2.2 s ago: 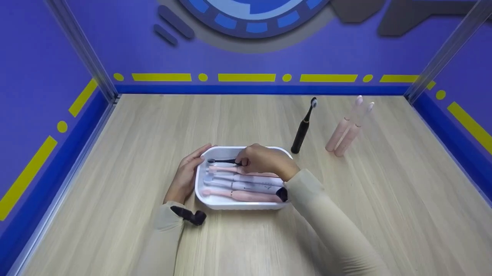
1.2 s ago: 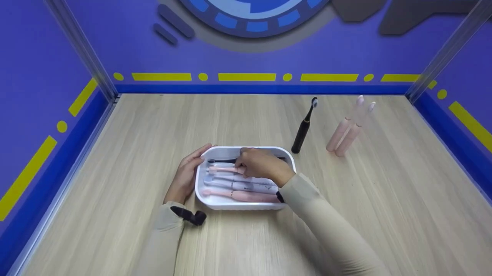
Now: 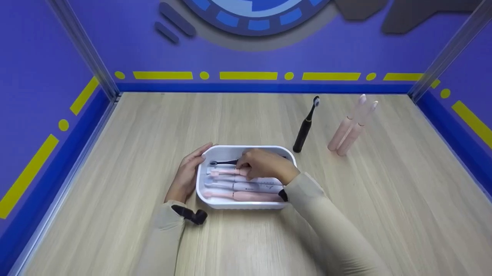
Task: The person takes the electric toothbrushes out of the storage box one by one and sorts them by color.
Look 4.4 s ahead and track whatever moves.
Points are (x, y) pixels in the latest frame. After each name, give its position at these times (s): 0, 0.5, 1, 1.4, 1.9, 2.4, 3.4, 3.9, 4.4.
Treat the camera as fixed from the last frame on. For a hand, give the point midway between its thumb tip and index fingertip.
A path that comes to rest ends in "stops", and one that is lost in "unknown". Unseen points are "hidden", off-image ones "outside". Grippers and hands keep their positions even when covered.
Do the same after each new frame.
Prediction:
pink electric toothbrush: (248, 172) (247, 172) (248, 171) (248, 170) (250, 167) (254, 163) (264, 154) (273, 146) (283, 140)
right hand: (246, 177) (248, 178) (247, 177) (247, 175) (249, 173) (251, 168) (260, 155) (271, 146) (285, 140)

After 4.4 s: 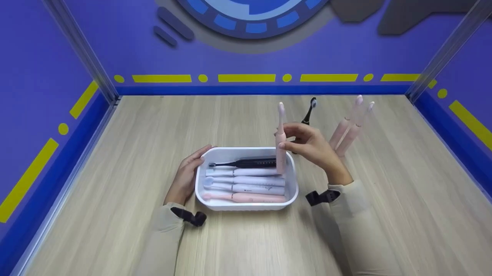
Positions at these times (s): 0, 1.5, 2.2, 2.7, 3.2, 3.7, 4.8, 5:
pink electric toothbrush: (281, 142) (331, 132) (348, 133) (356, 135) (360, 138) stops
right hand: (283, 141) (334, 130) (352, 132) (360, 134) (365, 135) stops

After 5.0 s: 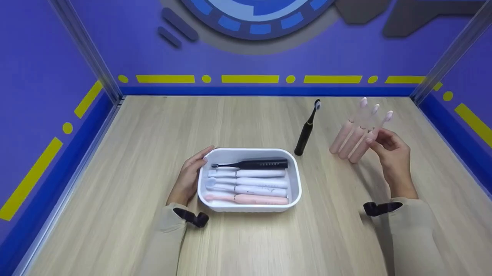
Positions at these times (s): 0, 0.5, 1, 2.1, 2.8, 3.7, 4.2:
right hand: (372, 138) (371, 138) (372, 138) (379, 137) (372, 137) (333, 141) (312, 145)

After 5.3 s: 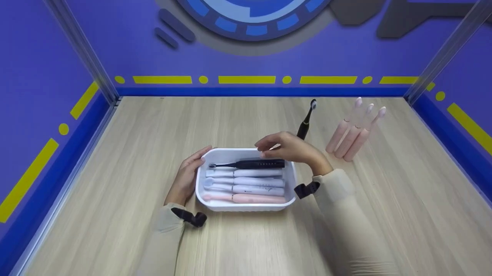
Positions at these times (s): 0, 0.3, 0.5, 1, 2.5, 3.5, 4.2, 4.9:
black electric toothbrush: (248, 164) (248, 164) (248, 164) (248, 164) (248, 165) (247, 164) (250, 162) (253, 153)
right hand: (262, 154) (259, 159) (259, 161) (258, 167) (259, 170) (257, 169) (262, 167) (265, 159)

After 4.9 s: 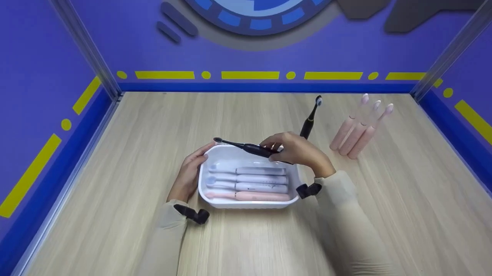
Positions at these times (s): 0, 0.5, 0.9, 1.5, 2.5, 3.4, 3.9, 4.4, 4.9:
black electric toothbrush: (257, 150) (263, 142) (270, 134) (280, 128) (306, 122) (324, 123) (322, 125) stops
right hand: (268, 156) (274, 150) (279, 144) (289, 140) (309, 133) (324, 134) (322, 135) stops

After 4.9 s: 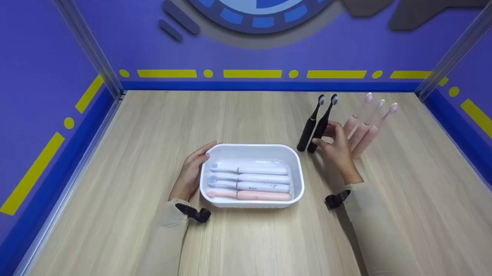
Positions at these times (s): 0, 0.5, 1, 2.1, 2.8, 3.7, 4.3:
right hand: (321, 135) (319, 136) (320, 137) (323, 138) (328, 137) (318, 142) (303, 145)

